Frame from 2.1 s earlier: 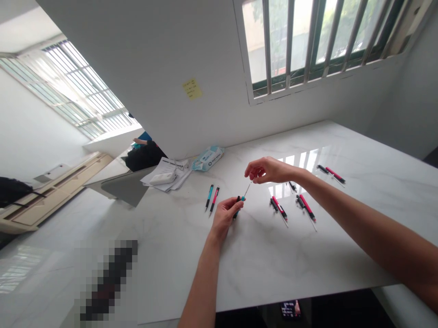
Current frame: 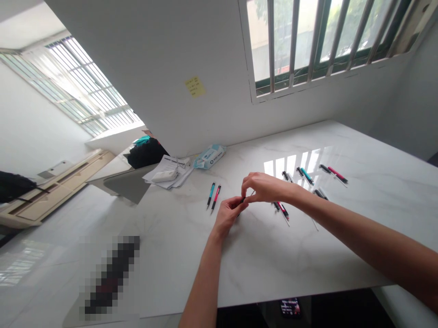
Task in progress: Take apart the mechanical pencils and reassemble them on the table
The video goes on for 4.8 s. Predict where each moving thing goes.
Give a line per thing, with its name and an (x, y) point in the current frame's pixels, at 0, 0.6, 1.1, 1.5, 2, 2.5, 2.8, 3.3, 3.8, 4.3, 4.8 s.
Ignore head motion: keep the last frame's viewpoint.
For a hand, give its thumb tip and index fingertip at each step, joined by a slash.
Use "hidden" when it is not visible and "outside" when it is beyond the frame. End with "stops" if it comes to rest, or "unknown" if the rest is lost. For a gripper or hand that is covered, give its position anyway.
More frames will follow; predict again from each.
black pencil grip section: (243, 198) (250, 164) (259, 171) (257, 174) (250, 187) (249, 190) stops
left hand: (250, 204)/(249, 205) (245, 198)/(244, 195) stops
right hand: (246, 202)/(244, 200) (253, 160)/(251, 156) (257, 176)/(250, 171) (258, 181)/(250, 176) (251, 192)/(245, 188) (248, 195)/(245, 191) (248, 194)/(246, 192) (250, 194)/(250, 192) stops

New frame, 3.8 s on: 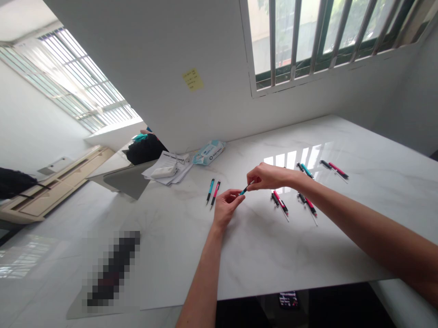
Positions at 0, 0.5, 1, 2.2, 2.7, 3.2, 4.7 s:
teal mechanical pencil: (242, 192) (242, 192) (242, 192) (223, 187) (213, 186) (211, 190) (211, 193)
black pencil grip section: (246, 189) (247, 187) (247, 188) hidden hidden hidden (208, 200)
black pencil grip section: (274, 200) (274, 200) (274, 200) (274, 200) (274, 200) (274, 200) (250, 193)
left hand: (246, 196)/(243, 194) (246, 196)/(243, 193) (245, 195)/(243, 194) (224, 192)/(229, 191) (212, 197)/(215, 191) (211, 194)/(213, 190) (252, 195)/(251, 193)
right hand: (249, 191)/(249, 188) (248, 191)/(249, 188) (250, 190)/(251, 188) (262, 171)/(259, 171) (271, 188)/(262, 181) (278, 206)/(262, 188) (270, 194)/(265, 195)

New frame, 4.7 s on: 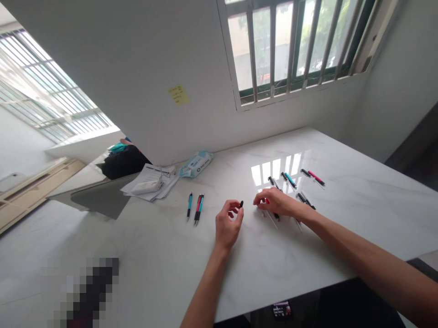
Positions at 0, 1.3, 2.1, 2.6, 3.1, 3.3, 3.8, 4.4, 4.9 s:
black pencil grip section: (240, 206) (249, 197) (251, 197) (251, 198) (252, 199) (252, 199) (248, 194) (240, 196) (241, 193)
left hand: (242, 209)/(241, 206) (254, 198)/(253, 197) (255, 199)/(255, 197) (256, 198)/(255, 198) (258, 200)/(257, 199) (258, 199)/(256, 199) (254, 195)/(252, 193) (245, 192)/(240, 192) (246, 191)/(247, 193)
right hand: (259, 206)/(254, 206) (258, 197)/(256, 192) (257, 194)/(256, 193) (258, 197)/(257, 195) (259, 195)/(263, 201) (258, 200)/(261, 201) (260, 197)/(262, 198) (271, 197)/(269, 198) (271, 201)/(270, 201)

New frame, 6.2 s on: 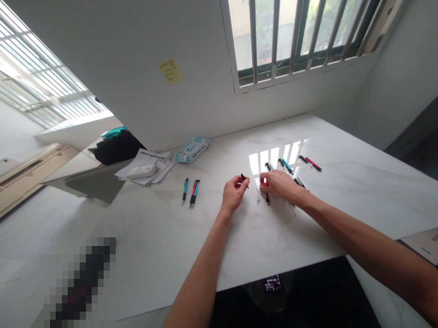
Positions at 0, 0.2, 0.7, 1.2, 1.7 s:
red mechanical pencil barrel: (266, 190) (266, 186) (258, 184) (246, 181) (245, 181)
left hand: (250, 180)/(250, 181) (249, 179)/(250, 181) (257, 184)/(258, 183) (250, 179)/(250, 180) (248, 178)/(248, 179)
right hand: (264, 185)/(263, 184) (264, 184)/(262, 181) (257, 171)/(256, 170) (254, 190)/(254, 186) (255, 189)/(254, 189)

